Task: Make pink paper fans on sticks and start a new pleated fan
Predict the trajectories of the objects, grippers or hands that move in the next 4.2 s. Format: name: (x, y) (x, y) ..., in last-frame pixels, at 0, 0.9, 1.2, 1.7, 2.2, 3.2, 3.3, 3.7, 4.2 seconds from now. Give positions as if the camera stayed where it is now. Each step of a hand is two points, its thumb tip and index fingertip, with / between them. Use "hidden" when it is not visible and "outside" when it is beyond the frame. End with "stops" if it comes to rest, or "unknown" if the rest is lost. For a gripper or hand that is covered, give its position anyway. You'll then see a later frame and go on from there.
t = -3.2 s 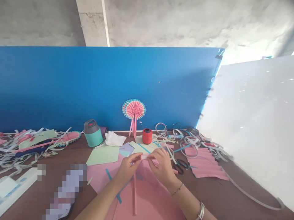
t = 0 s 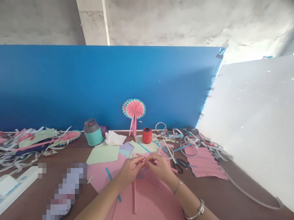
small pleated pink paper fan: (143, 159) (143, 160) (143, 160) (144, 159) (144, 159) (144, 153) (140, 149) (132, 143) (132, 144)
pink paper stick: (161, 166) (161, 166) (161, 166) (161, 166) (161, 166) (161, 166) (161, 166) (153, 161) (156, 159)
left hand: (145, 163)/(148, 161) (145, 163)/(149, 160) (145, 163)/(149, 160) (145, 162)/(148, 158) (145, 163)/(148, 162) (137, 155)/(139, 150) (134, 152)/(135, 148) (126, 147)/(126, 143) (126, 148)/(126, 143)
right hand: (147, 162)/(146, 166) (148, 164)/(145, 167) (148, 163)/(146, 166) (147, 161)/(146, 166) (148, 163)/(146, 168) (168, 144)/(169, 149) (174, 141)/(174, 145) (153, 156)/(152, 157) (153, 156)/(151, 156)

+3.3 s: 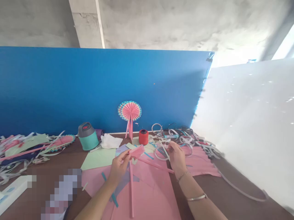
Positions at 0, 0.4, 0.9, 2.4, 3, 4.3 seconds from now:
small pleated pink paper fan: (136, 152) (129, 146) (128, 146) (133, 152) (135, 152) (137, 154)
pink paper stick: (156, 166) (149, 163) (153, 160) (152, 162) (149, 161) (145, 158)
left hand: (130, 155)/(132, 151) (123, 150)/(122, 146) (122, 151)/(122, 146) (128, 156)/(134, 155) (133, 155)/(136, 153) (136, 158)/(140, 157)
right hand: (170, 142)/(170, 146) (150, 158)/(148, 158) (150, 157)/(148, 157) (149, 159)/(145, 160) (146, 161)/(141, 162) (147, 160)/(144, 161)

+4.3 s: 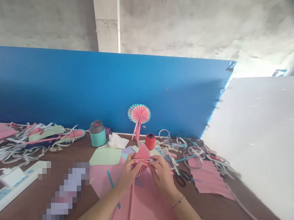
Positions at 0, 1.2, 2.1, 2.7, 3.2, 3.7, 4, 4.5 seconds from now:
small pleated pink paper fan: (142, 158) (139, 157) (139, 157) (140, 158) (140, 158) (138, 157) (136, 156) (143, 154)
left hand: (142, 162)/(145, 162) (138, 158)/(141, 158) (138, 156)/(139, 162) (139, 159)/(138, 168) (140, 158)/(141, 161) (139, 158)/(137, 164) (136, 155)/(137, 160) (143, 163)/(147, 166)
right hand: (152, 166)/(149, 167) (158, 167)/(152, 164) (155, 165)/(153, 164) (150, 168)/(147, 168) (152, 167)/(146, 167) (150, 167)/(149, 172) (151, 168)/(150, 171) (147, 169)/(145, 167)

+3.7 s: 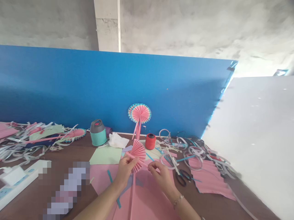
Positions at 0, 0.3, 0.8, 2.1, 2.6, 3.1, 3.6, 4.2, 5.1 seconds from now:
small pleated pink paper fan: (138, 156) (136, 155) (143, 154) (138, 160) (134, 158) (132, 157) (138, 162) (139, 163) (140, 163)
pink paper stick: (147, 166) (148, 166) (154, 166) (153, 173) (152, 179) (153, 178) (152, 176) (153, 186) (153, 186)
left hand: (139, 158)/(137, 164) (136, 154)/(137, 159) (143, 163)/(147, 165) (136, 155)/(139, 153) (135, 153)/(137, 152) (133, 152)/(134, 150) (138, 157)/(142, 157) (138, 159)/(144, 163) (138, 158)/(145, 165)
right hand: (150, 166)/(149, 171) (151, 167)/(150, 170) (147, 169)/(145, 166) (149, 174)/(144, 178) (146, 178)/(143, 183) (145, 178)/(144, 186) (147, 169)/(149, 175) (145, 168)/(147, 176) (145, 170)/(147, 176)

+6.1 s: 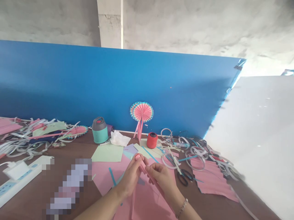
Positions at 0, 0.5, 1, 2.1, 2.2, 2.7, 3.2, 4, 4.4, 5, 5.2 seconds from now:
small pleated pink paper fan: (141, 163) (140, 162) (140, 163) (145, 163) (145, 163) (148, 162) (146, 158) stops
pink paper stick: (155, 185) (155, 185) (155, 186) (158, 187) (158, 186) (163, 175) stops
thin white tape roll: (170, 161) (170, 161) (170, 161) (170, 161) (170, 161) (170, 161) (168, 158) (158, 155) (154, 157) (158, 159) (157, 159)
left hand: (139, 155)/(144, 165) (141, 156)/(144, 163) (138, 155)/(143, 159) (144, 159)/(147, 159) (146, 160)/(146, 165) (144, 161)/(144, 157) (139, 163)/(140, 158) (143, 166)/(148, 156) (144, 166)/(148, 165) (139, 158)/(138, 160) (139, 159)/(140, 161)
right hand: (146, 165)/(149, 175) (146, 166)/(150, 175) (145, 166)/(148, 176) (145, 165)/(147, 172) (146, 165)/(148, 170) (155, 167)/(151, 166) (167, 164)/(162, 161) (153, 164)/(152, 166) (153, 169)/(148, 164) (155, 163)/(152, 166) (156, 163)/(154, 167)

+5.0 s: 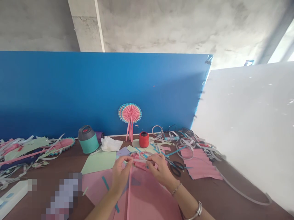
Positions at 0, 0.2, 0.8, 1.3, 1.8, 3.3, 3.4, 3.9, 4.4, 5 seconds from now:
small pleated pink paper fan: (137, 159) (137, 159) (137, 159) (137, 159) (138, 159) (137, 162) (136, 163) (137, 168) (136, 161) (139, 162)
pink paper stick: (153, 172) (153, 172) (153, 172) (153, 172) (153, 174) hidden hidden hidden (152, 167) (152, 158)
thin white tape roll: (149, 157) (148, 157) (149, 156) (166, 153) stops
left hand: (132, 159)/(132, 162) (132, 160)/(133, 163) (132, 164)/(134, 166) (134, 161)/(136, 164) (130, 159)/(127, 148) (138, 164)/(135, 165) (139, 166)/(135, 166) (142, 173)/(143, 157) (133, 158)/(138, 157) (136, 158)/(139, 159)
right hand: (148, 161)/(146, 165) (149, 161)/(148, 166) (151, 158)/(151, 164) (152, 160)/(148, 151) (147, 162)/(146, 158) (146, 172)/(146, 157) (143, 176)/(144, 157) (147, 172)/(146, 158) (150, 166)/(150, 149) (153, 159)/(153, 150)

